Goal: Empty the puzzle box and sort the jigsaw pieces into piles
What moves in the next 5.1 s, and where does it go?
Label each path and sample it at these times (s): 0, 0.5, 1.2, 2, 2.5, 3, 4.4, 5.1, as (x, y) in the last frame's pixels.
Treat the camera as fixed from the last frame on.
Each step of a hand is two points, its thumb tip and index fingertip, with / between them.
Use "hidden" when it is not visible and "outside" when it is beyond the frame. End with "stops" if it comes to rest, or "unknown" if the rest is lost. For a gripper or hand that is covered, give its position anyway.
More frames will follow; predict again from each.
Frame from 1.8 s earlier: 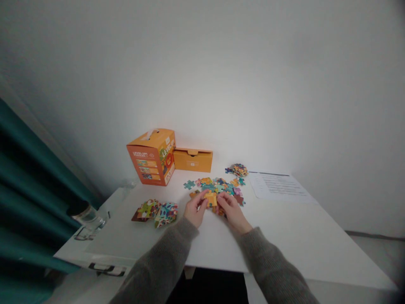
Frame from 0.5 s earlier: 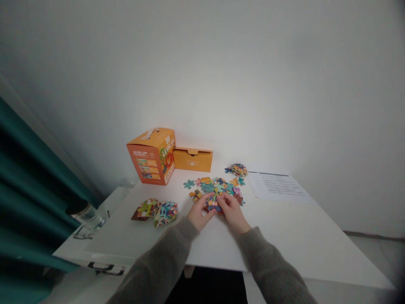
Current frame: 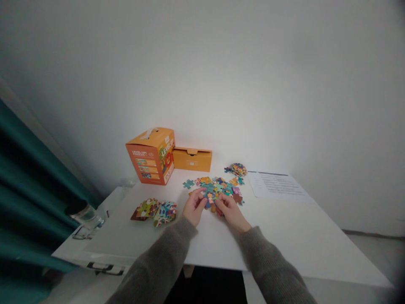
blue-purple jigsaw piece with orange back: (211, 199) (211, 197) (213, 197) (238, 170) (237, 166) (237, 166) (237, 166) hidden
blue and yellow jigsaw piece: hidden hidden hidden hidden hidden (218, 191) (208, 195) (230, 177)
left hand: (208, 199)/(206, 189) (212, 204)/(207, 189) (212, 204)/(208, 188) (210, 206)/(214, 205) (207, 204)/(211, 204) (208, 205)/(212, 206) (204, 196)/(203, 191) (206, 199)/(207, 197)
right hand: (216, 199)/(219, 207) (220, 195)/(220, 207) (222, 194)/(221, 201) (242, 166)/(240, 170) (232, 181)/(229, 181) (218, 199)/(219, 191) (214, 194)/(215, 204) (231, 174)/(231, 178)

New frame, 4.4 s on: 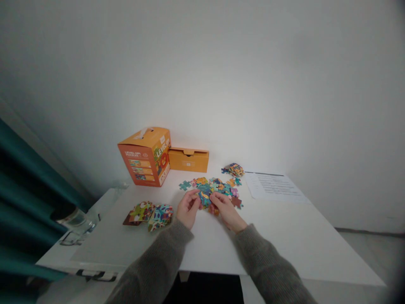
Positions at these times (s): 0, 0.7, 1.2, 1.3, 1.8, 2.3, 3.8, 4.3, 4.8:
blue and yellow jigsaw piece: (205, 197) (227, 178) (226, 170) hidden hidden hidden hidden hidden hidden
yellow patterned jigsaw piece with orange back: (191, 196) (191, 196) (193, 197) (193, 197) (195, 198) (199, 195) (213, 188) (214, 192) (209, 193)
left hand: (201, 198)/(200, 193) (203, 202)/(204, 199) (201, 202)/(202, 201) (198, 200)/(199, 199) (189, 199)/(191, 194) (198, 191)/(200, 186) (212, 199)/(215, 195) (210, 191)/(208, 189) (213, 198)/(208, 186)
right hand: (211, 196)/(212, 206) (228, 175)/(228, 179) (227, 169)/(226, 169) (224, 174)/(222, 174) (195, 209)/(196, 197) (204, 198)/(200, 195) unknown

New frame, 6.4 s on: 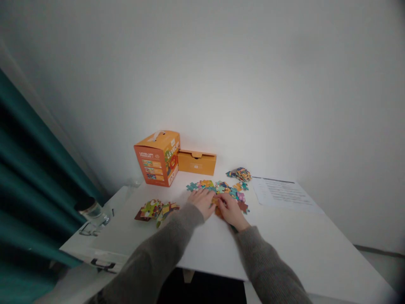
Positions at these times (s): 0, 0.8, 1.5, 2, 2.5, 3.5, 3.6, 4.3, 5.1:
red and white jigsaw piece with teal back: (192, 187) (195, 178) (228, 183) (226, 176) (230, 174) (230, 174) (230, 174) (230, 174) hidden
multicolored jigsaw piece with orange back: hidden (207, 183) (207, 183) (207, 183) (209, 185) (218, 183) (217, 183) (232, 181) (235, 179)
left hand: (214, 203)/(213, 196) (196, 180)/(196, 180) (205, 188)/(207, 180) (203, 186)/(202, 177) (207, 191)/(205, 185) (218, 187)/(217, 189) (219, 187)/(217, 189) (206, 188)/(205, 188) (209, 190)/(206, 189)
right hand: (219, 200)/(215, 200) (219, 199)/(214, 200) (232, 180)/(231, 182) (230, 176)/(227, 175) (222, 186)/(218, 185) (221, 187)/(222, 193) (222, 187)/(223, 192) (231, 183)/(229, 188) (234, 180)/(237, 184)

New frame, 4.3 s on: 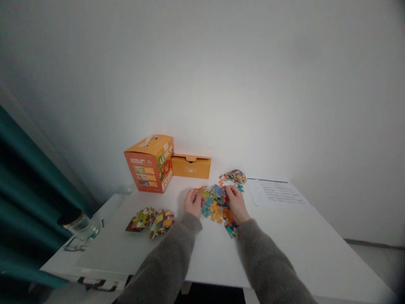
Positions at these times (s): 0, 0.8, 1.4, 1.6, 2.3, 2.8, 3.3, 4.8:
pink and teal jigsaw piece: (197, 192) (204, 194) (208, 192) (209, 194) (216, 187) hidden hidden hidden
left hand: (201, 192)/(200, 192) (204, 194)/(201, 194) (202, 195)/(204, 192) (201, 194)/(205, 192) (200, 197)/(201, 192) (210, 205)/(209, 195) (207, 207)/(209, 204) (210, 203)/(209, 195)
right hand: (226, 186)/(225, 191) (229, 182)/(232, 186) (213, 187)/(212, 187) (211, 192)/(213, 194) (219, 187)/(217, 186) (221, 198)/(217, 198) (220, 199)/(215, 199) (220, 196)/(220, 202)

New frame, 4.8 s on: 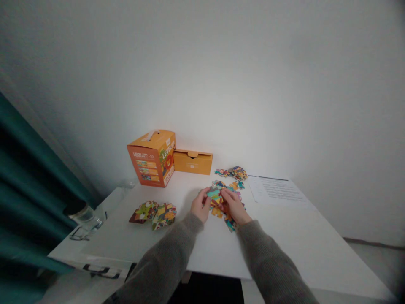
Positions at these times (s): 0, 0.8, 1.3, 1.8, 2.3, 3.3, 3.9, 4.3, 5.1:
green jigsaw piece: (214, 194) (144, 204) (147, 200) (149, 205) stops
red and white patterned jigsaw piece: hidden hidden hidden hidden (202, 197) (208, 203) (228, 181) (225, 175) (224, 173)
left hand: (212, 198)/(211, 190) (141, 203)/(145, 199) (146, 200)/(149, 196) (152, 197)/(155, 193) (208, 211)/(207, 194) (206, 195)/(208, 195) (216, 212)/(220, 215) (210, 208)/(214, 209) (214, 211)/(218, 214)
right hand: (222, 191)/(221, 198) (221, 192)/(219, 195) (221, 193)/(219, 195) (226, 190)/(224, 190) (229, 191)/(225, 190) (214, 197)/(215, 202) (229, 177)/(231, 180) (228, 171)/(230, 170) (235, 260)/(230, 238)

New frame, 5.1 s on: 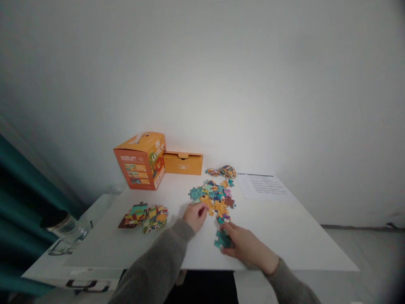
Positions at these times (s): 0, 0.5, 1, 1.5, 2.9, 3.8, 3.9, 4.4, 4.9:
crimson window jigsaw piece with teal back: (223, 239) (222, 237) (214, 207) (209, 204) (160, 216) stops
crimson and green window jigsaw piece: (196, 193) (196, 193) (196, 193) (196, 193) (196, 193) (200, 195) (197, 193) (213, 198) (214, 199)
left hand: (206, 210)/(210, 213) (207, 212)/(211, 214) (206, 205)/(210, 207) (208, 205)/(207, 197) (160, 205)/(164, 201) (200, 197)/(201, 194) (197, 194)/(199, 193) (209, 197)/(207, 201) (210, 196)/(209, 201)
right hand: (227, 253)/(221, 234) (223, 248)/(218, 230) (218, 205)/(216, 201) (225, 203)/(217, 200) (219, 207)/(214, 206) (218, 209)/(212, 207) (219, 209)/(212, 207) (220, 203)/(219, 194) (223, 200)/(221, 197)

